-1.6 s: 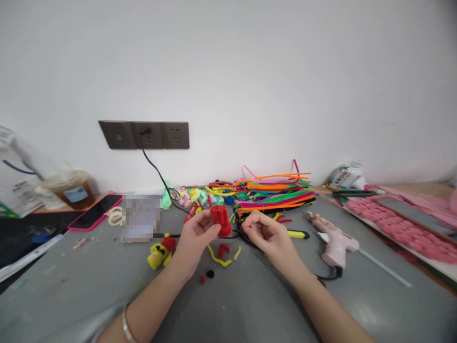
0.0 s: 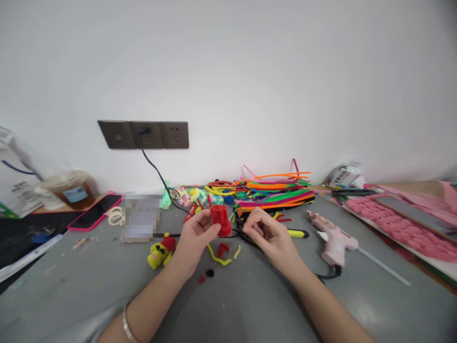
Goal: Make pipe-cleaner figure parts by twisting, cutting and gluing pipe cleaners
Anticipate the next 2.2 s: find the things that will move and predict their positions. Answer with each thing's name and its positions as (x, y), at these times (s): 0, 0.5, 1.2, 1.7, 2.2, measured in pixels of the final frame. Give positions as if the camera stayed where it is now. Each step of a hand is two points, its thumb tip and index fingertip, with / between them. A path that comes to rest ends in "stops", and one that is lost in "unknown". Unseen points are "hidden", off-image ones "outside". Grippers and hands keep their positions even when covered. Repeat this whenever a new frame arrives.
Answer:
red woven pipe-cleaner piece: (221, 220) (221, 221) (221, 221) (225, 224) (234, 237)
black and yellow pliers: (280, 236) (280, 236) (280, 236) (280, 236) (271, 242)
left hand: (224, 223)/(221, 214) (224, 223)/(221, 214) (224, 224)/(221, 214) (228, 227)/(224, 217) (237, 236)/(235, 219)
right hand: (245, 226)/(248, 233) (250, 221)/(246, 226) (248, 223)/(248, 225) (259, 224)/(248, 222) (279, 252)/(279, 250)

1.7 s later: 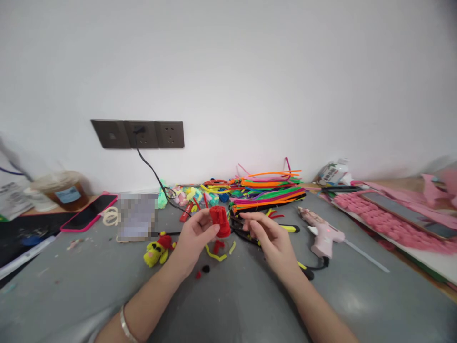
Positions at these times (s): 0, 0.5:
red woven pipe-cleaner piece: (220, 221) (229, 233)
left hand: (223, 223)/(220, 214) (232, 232)/(230, 216)
right hand: (253, 220)/(242, 218) (272, 247)/(272, 245)

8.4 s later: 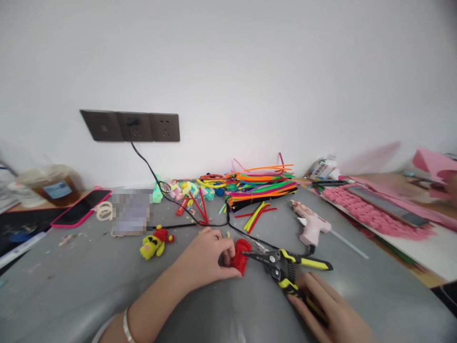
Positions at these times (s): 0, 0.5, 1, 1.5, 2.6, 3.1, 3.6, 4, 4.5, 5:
red woven pipe-cleaner piece: (241, 256) (244, 245) (240, 241) (239, 246) stops
red pipe cleaner: (256, 212) (256, 212) (256, 212) (256, 212) (286, 199) (250, 206) (252, 182) (265, 212) stops
red pipe cleaner: (204, 206) (204, 206) (204, 206) (204, 206) (204, 206) (204, 206) (204, 206) (204, 206) (204, 206) (200, 195)
left hand: (241, 276)/(232, 264) (240, 259)/(238, 262) (238, 255)/(235, 253) (212, 223)/(213, 225) (203, 209)/(204, 209) (209, 213)/(212, 213) (186, 196)/(187, 196) (203, 215)/(206, 220) (208, 224)/(205, 222) (200, 207)/(204, 209)

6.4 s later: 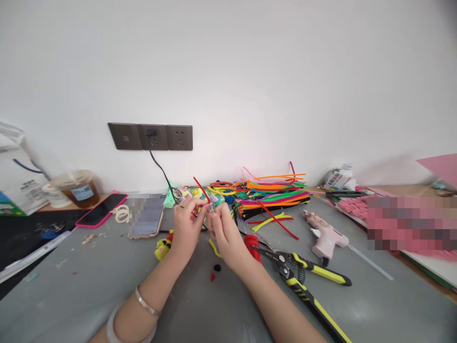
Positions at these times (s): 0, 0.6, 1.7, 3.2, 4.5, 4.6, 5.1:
red pipe cleaner: (203, 191) (209, 193) (211, 210) (208, 209) (212, 194) (219, 194) (228, 202)
left hand: (206, 205)/(207, 208) (205, 206)/(210, 204) (210, 214)/(209, 221) (207, 213)/(206, 220) (199, 202)/(198, 213) (203, 206)/(205, 206) (209, 208)/(205, 209)
right hand: (212, 213)/(217, 223) (212, 210)/(212, 214) (208, 216)/(210, 214) (207, 216)/(214, 210) (216, 210)/(216, 208) (215, 210)/(215, 209) (218, 209)/(217, 215)

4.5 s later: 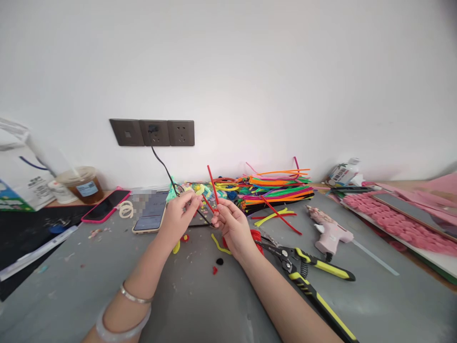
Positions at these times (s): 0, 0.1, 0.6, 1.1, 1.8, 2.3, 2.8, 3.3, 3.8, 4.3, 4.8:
red pipe cleaner: (214, 188) (221, 188) (230, 196) (229, 206) (235, 201) (235, 202) (236, 200) (237, 205) (240, 218) (239, 223) (236, 219)
left hand: (201, 198)/(200, 208) (205, 201)/(207, 201) (211, 203)/(208, 205) (211, 203)/(206, 203) (212, 207)/(211, 204) (211, 208)/(214, 202) (212, 208)/(217, 208) (212, 208)/(214, 209) (215, 203)/(214, 206) (216, 203)/(214, 211) (210, 201)/(208, 210)
right hand: (218, 205)/(218, 203) (217, 205)/(218, 204) (220, 204)/(219, 210) (214, 208)/(215, 206) (223, 203)/(221, 206) (221, 205)/(221, 206) (222, 204)/(221, 205) (221, 207)/(220, 209) (217, 210)/(219, 213) stops

